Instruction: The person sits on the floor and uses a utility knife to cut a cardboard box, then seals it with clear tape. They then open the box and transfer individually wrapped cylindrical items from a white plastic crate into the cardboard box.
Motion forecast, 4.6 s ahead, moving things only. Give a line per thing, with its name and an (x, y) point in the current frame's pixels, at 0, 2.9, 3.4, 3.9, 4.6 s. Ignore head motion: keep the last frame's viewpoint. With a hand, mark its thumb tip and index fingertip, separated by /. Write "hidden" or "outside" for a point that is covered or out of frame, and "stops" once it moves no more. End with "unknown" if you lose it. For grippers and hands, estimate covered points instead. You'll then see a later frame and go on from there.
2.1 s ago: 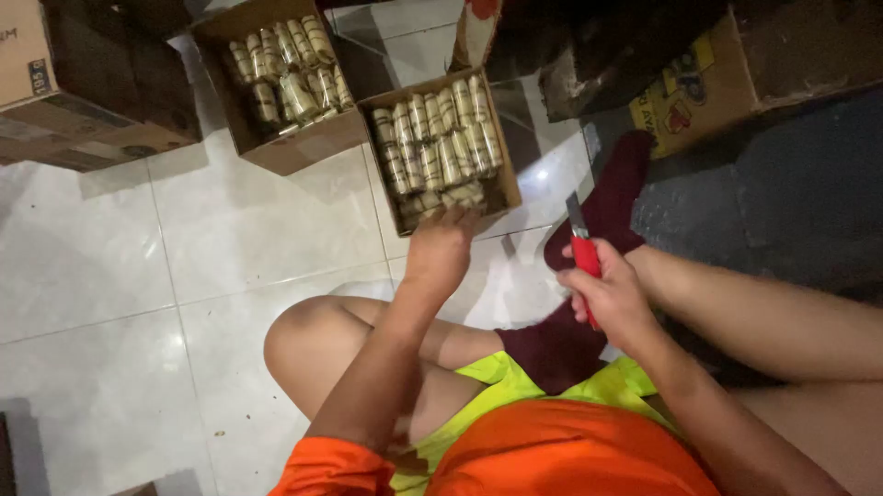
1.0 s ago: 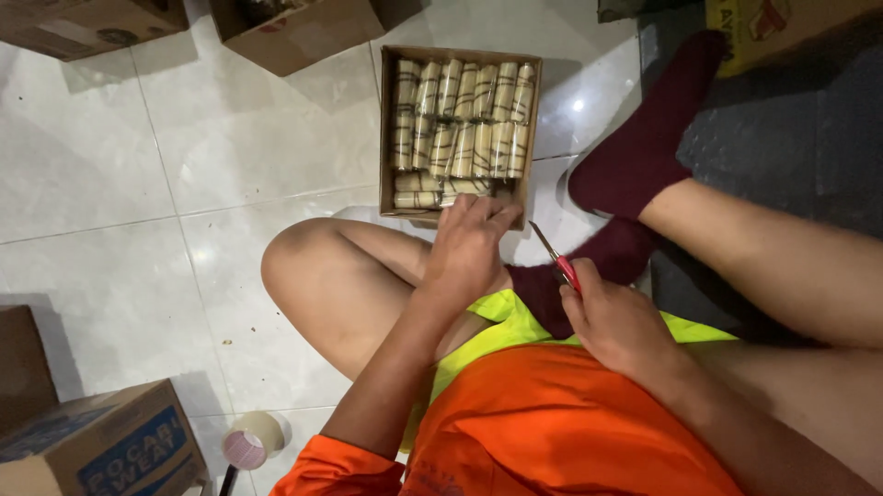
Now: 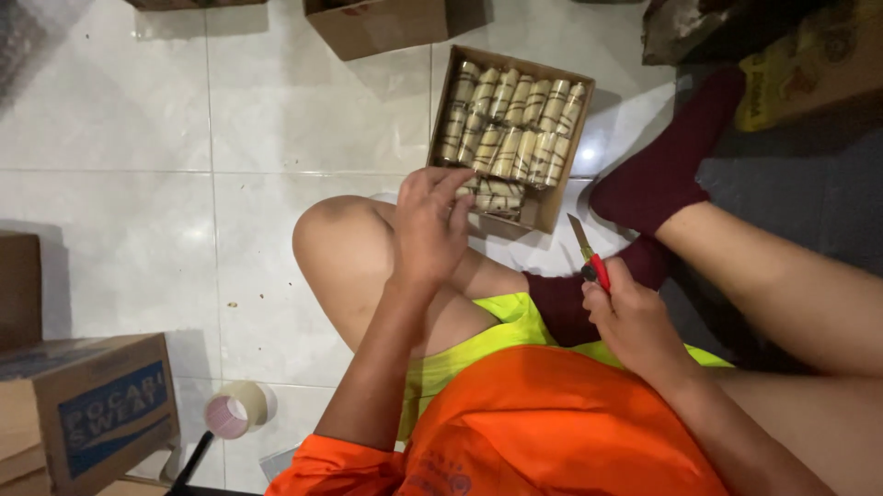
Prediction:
red utility knife: (595, 263) hidden hidden (789, 259) (668, 210)
small cardboard box packed with rows of rolls: (509, 142) (726, 262) stops
flat brown cardboard sheet: hidden (132, 106) hidden hidden (577, 119)
left hand: (472, 197)/(473, 174) (73, 105)/(37, 104) unknown

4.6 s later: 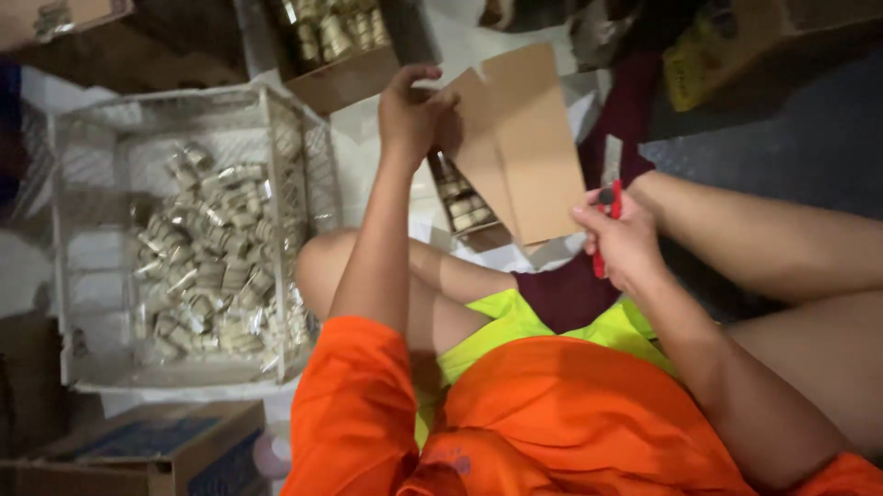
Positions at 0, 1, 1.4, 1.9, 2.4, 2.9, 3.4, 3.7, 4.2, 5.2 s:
red utility knife: (608, 204) (590, 184) (544, 65) (571, 118) (567, 114) (572, 110) stops
small cardboard box packed with rows of rolls: (469, 200) (469, 200) (448, 159) (458, 156) stops
flat brown cardboard sheet: (513, 142) (485, 151) (460, 147) (460, 145) (462, 150) (461, 158) (466, 152) (465, 151) stops
left hand: (454, 97)/(439, 79) (387, 104)/(392, 105) (414, 207)/(362, 195) (479, 169)/(433, 125) (455, 153)/(417, 115) (500, 160)/(454, 115) (505, 152)/(463, 110) (506, 140)/(456, 86) (503, 131)/(451, 84) (520, 198)/(505, 109)
right hand: (576, 210)/(589, 202) (564, 186)/(575, 171) (514, 84)/(525, 51) (541, 123)/(552, 112) (544, 140)/(546, 118) (543, 124)/(551, 113) (544, 118)/(551, 120) stops

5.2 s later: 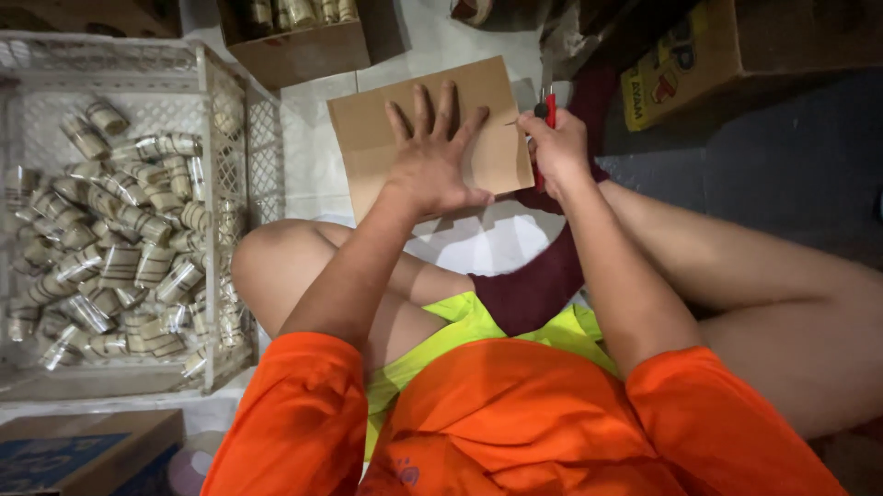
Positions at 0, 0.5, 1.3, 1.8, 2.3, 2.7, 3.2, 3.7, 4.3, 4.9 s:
red utility knife: (548, 116) (546, 125) (544, 115) (544, 116) (548, 100) (521, 107) (507, 107) (503, 104) (504, 107) (511, 135)
left hand: (493, 202)/(483, 107) (510, 195)/(484, 107) (513, 206)/(479, 116) (512, 211)/(480, 125) (511, 206)/(482, 124) (505, 207)/(482, 125) (499, 206)/(481, 123) (489, 207)/(479, 124) stops
right hand: (523, 118)/(526, 118) (516, 138)/(522, 127) (507, 113)/(515, 117) (515, 122)/(522, 128) (537, 115)/(534, 106) (520, 124)/(518, 90) (511, 126)/(510, 86) (510, 126)/(509, 86) (510, 132)/(510, 90) (514, 156)/(513, 119)

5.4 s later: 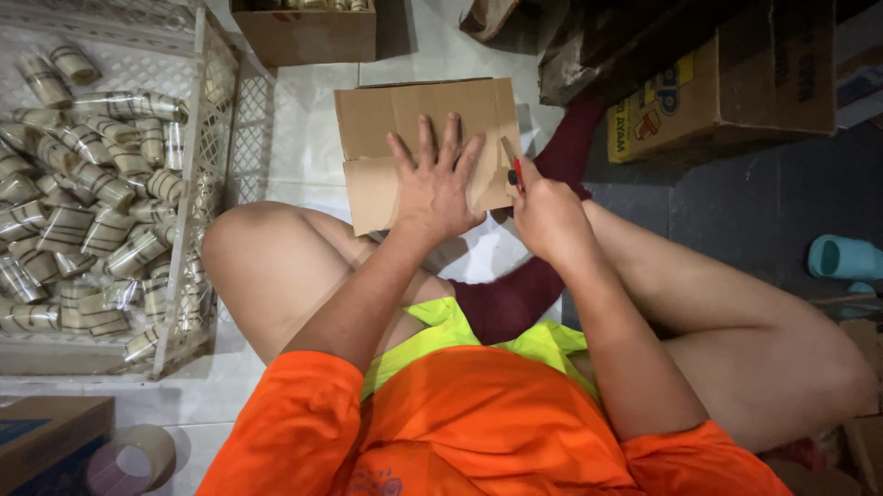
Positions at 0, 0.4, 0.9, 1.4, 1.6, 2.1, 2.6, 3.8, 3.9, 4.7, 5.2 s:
red utility knife: (516, 175) (520, 183) (519, 189) (524, 224) (526, 258) (525, 174) (538, 141) (538, 193) (538, 177) (398, 73) (530, 130)
small cardboard box packed with rows of rolls: (428, 153) (428, 153) (428, 153) (428, 153) (428, 153) (428, 153) (428, 153) (445, 176) (438, 175) (435, 189) (454, 184)
flat brown cardboard sheet: (430, 154) (430, 154) (430, 154) (430, 154) (430, 154) (430, 155) (431, 155) (443, 161) (437, 160) (431, 171) (451, 167)
left hand: (480, 215)/(480, 136) (479, 215)/(479, 136) (479, 217)/(480, 136) (479, 216)/(480, 136) (479, 215)/(479, 135) (481, 216)/(479, 136) (480, 216)/(482, 137) (424, 90)/(388, 119) (414, 100)/(377, 135) (504, 252)/(481, 237) (409, 150)/(370, 106)
right hand: (521, 199)/(521, 164) (524, 206)/(523, 169) (524, 210)/(521, 172) (530, 253)/(529, 213) (535, 274)/(530, 242) (499, 189)/(519, 179) (516, 144)/(526, 138) (527, 174)/(519, 189) (526, 158)/(521, 172) (402, 100)/(412, 101) (502, 149)/(526, 138)

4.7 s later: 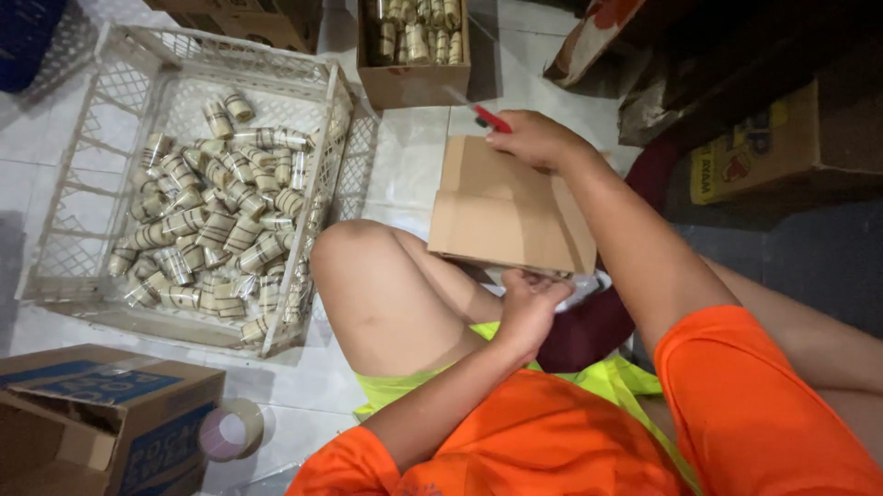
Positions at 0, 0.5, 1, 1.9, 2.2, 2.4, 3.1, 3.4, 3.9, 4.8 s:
red utility knife: (488, 118) (609, 171) (611, 227) (668, 198) (622, 217) (613, 221) (617, 217) (609, 215) (596, 210) (592, 209)
small cardboard box packed with rows of rolls: (513, 220) (532, 216) (523, 219) stops
flat brown cardboard sheet: (510, 204) (529, 202) (531, 215) stops
left hand: (576, 283)/(554, 268) (493, 184)/(462, 146) (499, 196)/(476, 161) (518, 197)/(497, 159) (514, 195)/(494, 158) (512, 193)/(492, 158) (538, 277)/(531, 188) stops
right hand: (490, 141)/(498, 142) (580, 187)/(605, 178) (572, 230)/(598, 214) (637, 207)/(643, 225) (608, 235)/(611, 232) (583, 248)/(616, 228) (582, 241)/(616, 215) (602, 237)/(619, 199) (595, 233)/(605, 190) (592, 233)/(606, 189)

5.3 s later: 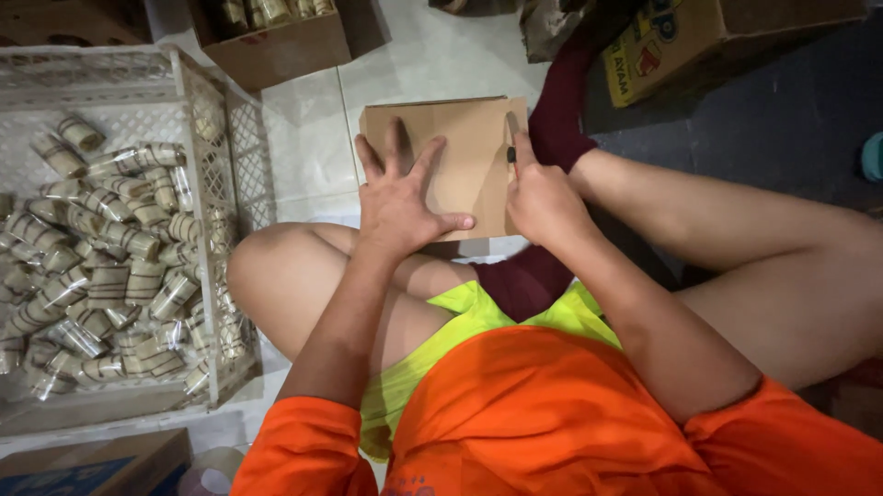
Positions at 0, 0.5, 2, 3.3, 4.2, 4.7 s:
red utility knife: (512, 157) (519, 190) (573, 248) (523, 156) (580, 73) (311, 347)
flat brown cardboard sheet: (447, 169) (447, 169) (447, 169) (437, 175) (462, 140) (368, 255)
left hand: (477, 226)/(440, 142) (476, 225)/(439, 142) (473, 221)/(439, 136) (461, 204)/(402, 125) (414, 114)/(382, 113) (308, 337)/(311, 340)
right hand: (516, 182)/(521, 133) (523, 216)/(527, 167) (571, 282)/(563, 238) (497, 161)/(509, 151) (583, 75)/(569, 104) (402, 334)/(344, 283)

